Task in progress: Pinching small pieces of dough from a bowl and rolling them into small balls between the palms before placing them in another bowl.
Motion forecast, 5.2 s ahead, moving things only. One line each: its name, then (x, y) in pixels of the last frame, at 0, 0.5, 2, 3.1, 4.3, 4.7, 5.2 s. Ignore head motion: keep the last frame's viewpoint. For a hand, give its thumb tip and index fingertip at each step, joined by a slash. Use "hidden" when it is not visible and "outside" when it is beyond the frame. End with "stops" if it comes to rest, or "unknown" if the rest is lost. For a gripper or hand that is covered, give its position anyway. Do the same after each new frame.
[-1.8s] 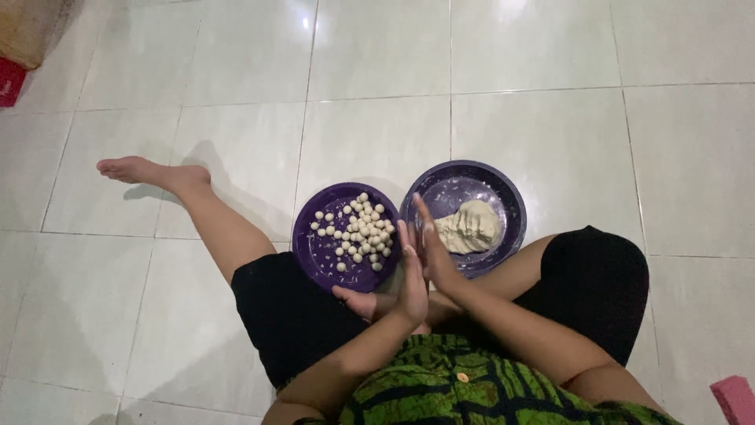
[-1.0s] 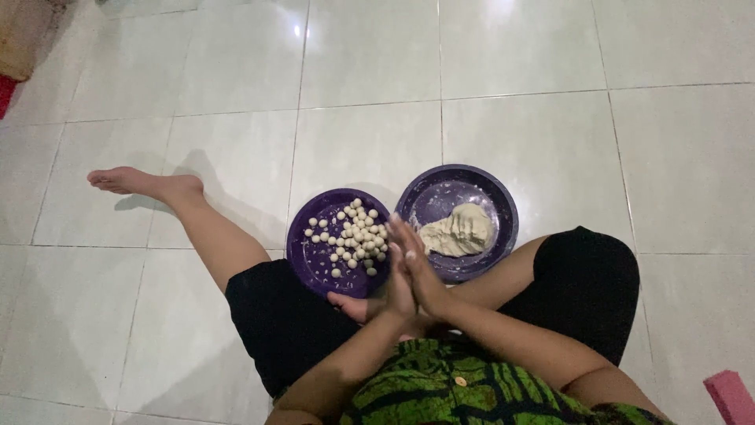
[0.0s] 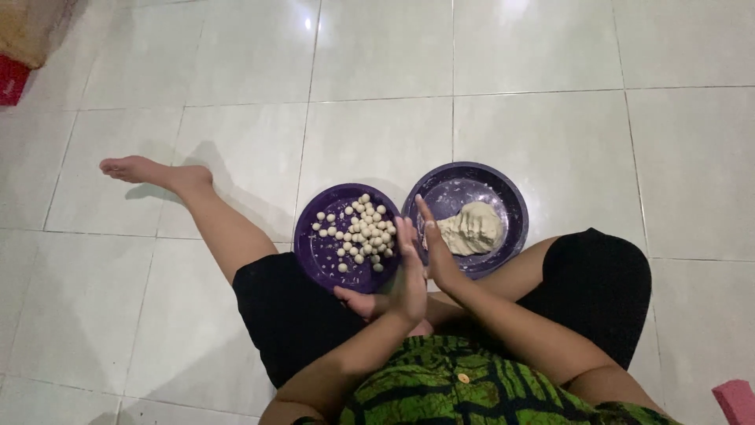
small piece of white dough: hidden hidden hidden (437, 232) (412, 229) (414, 234) (422, 240)
left hand: (398, 240)/(390, 214) (408, 236)/(394, 215) (431, 244)/(434, 225) (432, 238)/(434, 237) (414, 230)/(410, 226) (394, 219)/(414, 219) (405, 225)/(417, 215)
right hand: (429, 226)/(418, 201) (419, 237)/(407, 224) (449, 232)/(449, 227) (446, 240)/(447, 238) (414, 235)/(417, 211) (413, 238)/(417, 233) (416, 245)/(419, 234)

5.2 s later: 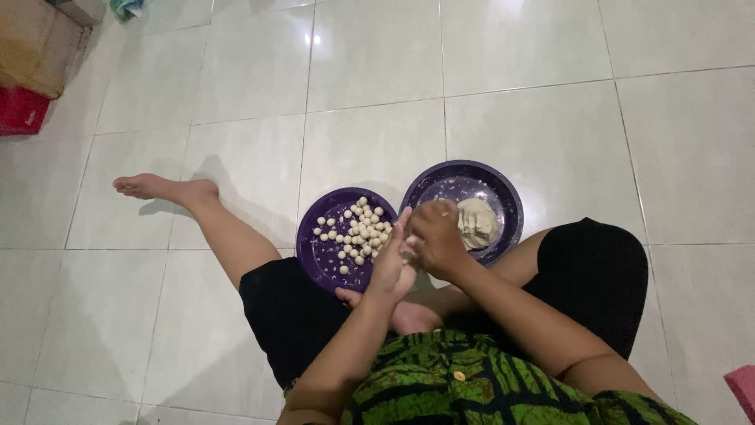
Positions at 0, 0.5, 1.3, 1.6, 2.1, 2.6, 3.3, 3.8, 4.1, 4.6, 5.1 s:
left hand: (395, 226)/(407, 216) (422, 227)/(419, 213) (395, 232)/(406, 213) (387, 227)/(387, 207) (389, 238)/(402, 218) (397, 241)/(415, 225) (382, 230)/(399, 210) (395, 239)/(421, 230) (383, 232)/(403, 219) (391, 240)/(394, 217) (388, 241)/(389, 215)
right hand: (402, 246)/(408, 235) (416, 212)/(411, 179) (421, 212)/(409, 184) (421, 216)/(405, 186) (418, 227)/(397, 194) (420, 228)/(401, 193) (418, 232)/(403, 199) (422, 228)/(402, 194) (405, 247)/(384, 211) (404, 233)/(400, 196) (416, 233)/(414, 189)

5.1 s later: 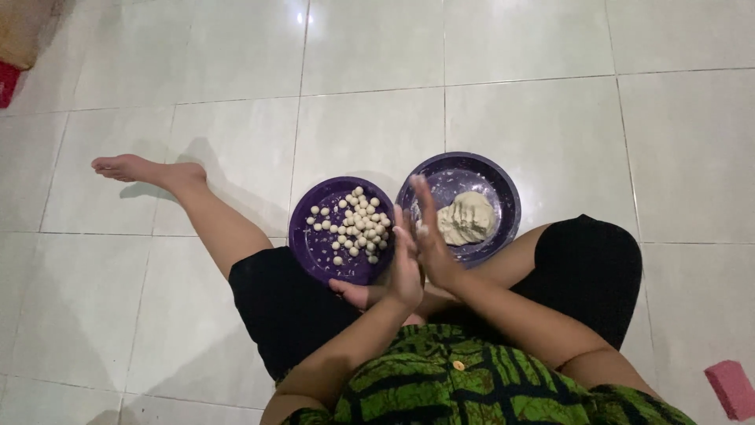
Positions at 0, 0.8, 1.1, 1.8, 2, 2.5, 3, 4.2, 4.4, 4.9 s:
left hand: (388, 232)/(389, 206) (393, 236)/(412, 217) (388, 233)/(402, 213) (385, 217)/(392, 196) (393, 231)/(396, 208) (393, 232)/(394, 208) (382, 232)/(384, 205) (342, 236)/(345, 235) (379, 226)/(365, 214) (416, 230)/(420, 229)
right hand: (418, 224)/(416, 179) (419, 227)/(406, 188) (416, 223)/(406, 188) (405, 237)/(393, 205) (419, 219)/(406, 190) (420, 217)/(409, 186) (417, 218)/(409, 188) (392, 224)/(385, 217) (427, 227)/(418, 209) (440, 235)/(440, 229)

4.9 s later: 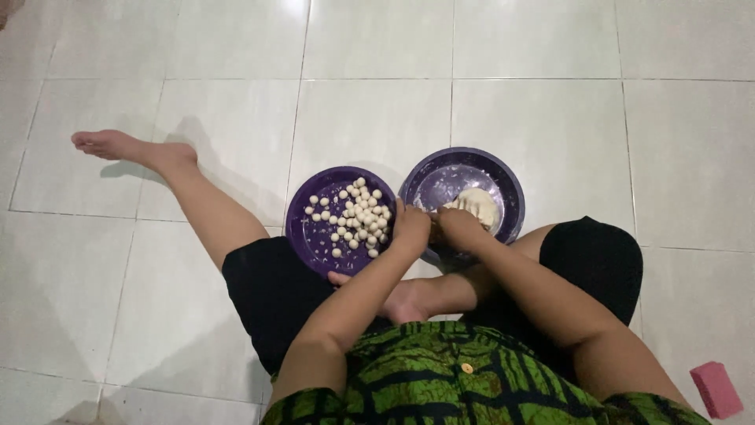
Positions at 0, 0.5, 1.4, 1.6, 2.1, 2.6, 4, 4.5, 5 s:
small piece of white dough: hidden hidden (415, 196) (401, 199) (407, 203) (412, 215) hidden hidden hidden
left hand: (415, 224)/(419, 223) (416, 224)/(420, 228) (412, 205)/(411, 194) (395, 204)/(392, 195) (401, 204)/(402, 198) (409, 209)/(374, 186) (422, 213)/(436, 213) (422, 208)/(431, 210) (419, 218)/(443, 250)
right hand: (440, 230)/(440, 224) (441, 225)/(437, 223) (425, 205)/(420, 193) (412, 212)/(407, 197) (411, 211)/(416, 197) (405, 235)/(406, 213) (433, 204)/(426, 162) (424, 228)/(404, 179) (428, 237)/(408, 182)

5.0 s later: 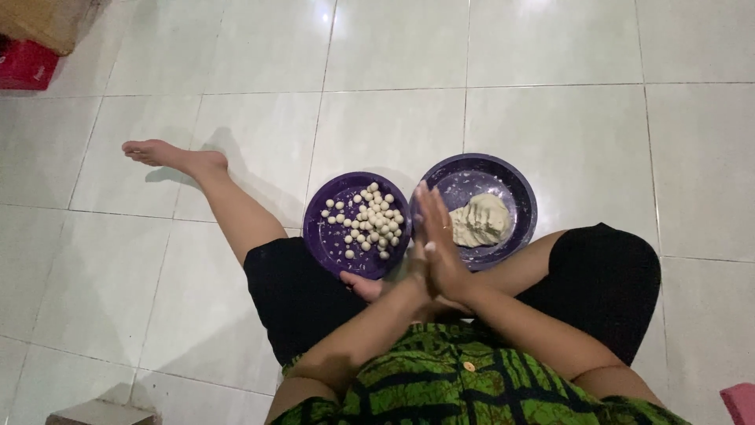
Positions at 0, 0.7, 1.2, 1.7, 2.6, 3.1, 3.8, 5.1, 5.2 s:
left hand: (426, 226)/(451, 259) (417, 224)/(426, 219) (417, 232)/(412, 212) (415, 227)/(416, 207) (414, 230)/(406, 206) (396, 228)/(415, 207) (406, 233)/(419, 214) (400, 225)/(402, 205) (394, 218)/(391, 196)
right hand: (430, 243)/(413, 191) (412, 238)/(418, 195) (432, 217)/(426, 186) (448, 209)/(432, 180) (447, 215)/(437, 182) (430, 233)/(426, 192) (435, 218)/(430, 178) (436, 212)/(424, 173) (433, 215)/(422, 176)

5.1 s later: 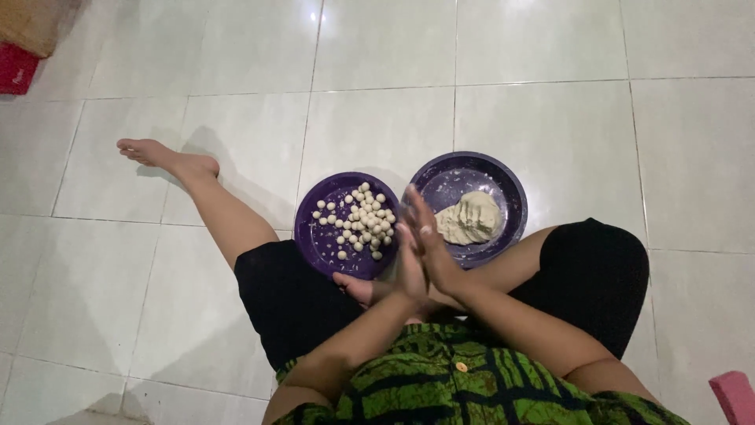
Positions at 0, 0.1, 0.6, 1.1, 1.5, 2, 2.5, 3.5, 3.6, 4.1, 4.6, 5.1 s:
left hand: (395, 226)/(396, 205) (388, 219)/(385, 196) (404, 232)/(408, 209) (402, 227)/(409, 208) (416, 234)/(411, 208) (396, 226)/(395, 205) (388, 218)/(387, 197) (422, 235)/(412, 215) (402, 223)/(396, 211) (388, 217)/(378, 197) (411, 221)/(408, 202) (350, 242)/(372, 241)
right hand: (429, 212)/(417, 173) (427, 215)/(415, 176) (428, 210)/(418, 181) (427, 213)/(415, 183) (445, 206)/(431, 178) (432, 233)/(422, 194) (423, 243)/(417, 194) (439, 212)/(427, 182) (433, 226)/(423, 192) (421, 238)/(422, 196) (421, 219)/(410, 201) (394, 223)/(385, 222)

